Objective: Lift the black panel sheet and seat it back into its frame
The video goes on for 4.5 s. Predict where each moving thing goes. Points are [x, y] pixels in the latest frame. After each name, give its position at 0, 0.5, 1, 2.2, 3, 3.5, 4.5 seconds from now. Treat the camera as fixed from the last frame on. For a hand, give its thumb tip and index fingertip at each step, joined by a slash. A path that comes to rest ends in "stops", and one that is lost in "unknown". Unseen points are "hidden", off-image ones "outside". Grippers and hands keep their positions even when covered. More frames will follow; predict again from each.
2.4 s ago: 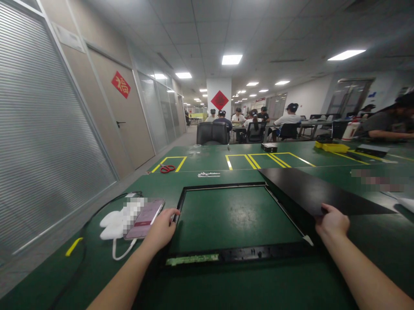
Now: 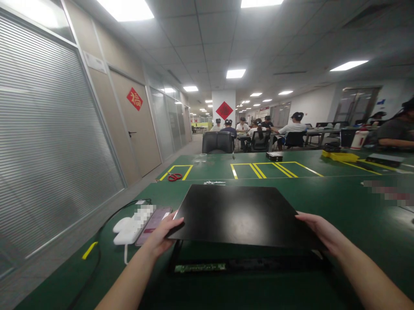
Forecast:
black panel sheet: [238, 214] [231, 215] [230, 215] [237, 220] stops
left hand: [186, 220]/[188, 209] [181, 215]/[180, 203] [185, 222]/[181, 210] [195, 228]/[189, 217] stops

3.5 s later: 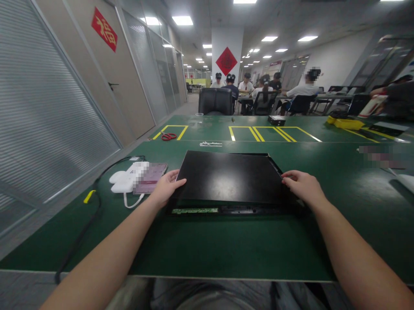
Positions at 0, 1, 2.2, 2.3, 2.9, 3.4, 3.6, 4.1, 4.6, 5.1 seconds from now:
left hand: [191, 182]/[184, 172] [191, 182]/[183, 172] [186, 179]/[183, 169] [186, 179]/[183, 169] [186, 180]/[184, 170] [186, 179]/[183, 171] [186, 183]/[184, 176] [187, 187]/[184, 180] [186, 187]/[184, 181] [183, 186]/[185, 174]

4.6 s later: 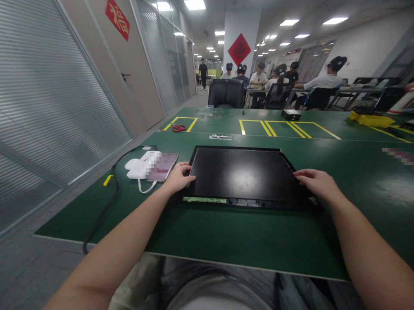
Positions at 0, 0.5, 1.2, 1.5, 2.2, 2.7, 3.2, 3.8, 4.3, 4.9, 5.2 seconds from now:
left hand: [196, 178]/[194, 172] [192, 176]/[195, 165] [203, 194]/[209, 181] [198, 195]/[207, 183] [198, 194]/[209, 183] [192, 174]/[192, 166] [188, 174]/[191, 173] [189, 171]/[195, 169] unknown

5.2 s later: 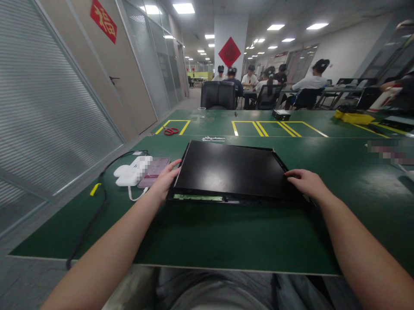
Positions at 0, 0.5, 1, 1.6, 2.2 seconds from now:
left hand: [186, 169]/[181, 160] [187, 166]/[187, 163] [191, 173]/[189, 165] [191, 174]/[188, 164] [190, 170]/[188, 160]

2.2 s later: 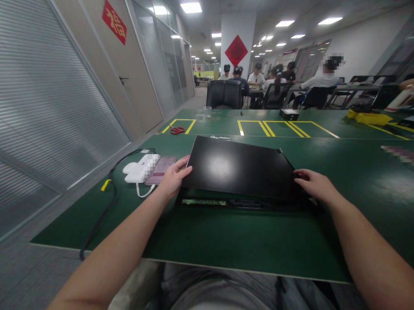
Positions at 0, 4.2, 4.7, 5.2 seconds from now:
black panel sheet: [239, 167] hidden [316, 155] [274, 165]
left hand: [196, 169]/[194, 159] [207, 183]/[205, 180] [204, 177]/[202, 169] [194, 168]/[196, 162]

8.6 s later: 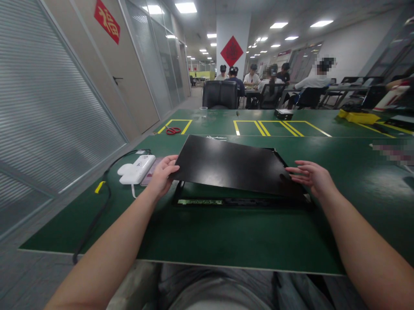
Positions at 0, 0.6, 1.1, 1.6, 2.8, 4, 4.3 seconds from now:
black panel sheet: [230, 164] [233, 167] [233, 168] [233, 168] [236, 173] stops
left hand: [181, 168]/[179, 158] [188, 173]/[184, 163] [189, 171]/[184, 165] [190, 173]/[185, 165] [191, 179]/[186, 177] [190, 177]/[190, 172] [187, 178]/[190, 170]
right hand: [296, 169]/[296, 163] [291, 170]/[292, 165] [286, 171]/[287, 169] [285, 172]/[286, 171] [287, 174]/[285, 174] [297, 171]/[294, 171] [293, 174]/[291, 173]

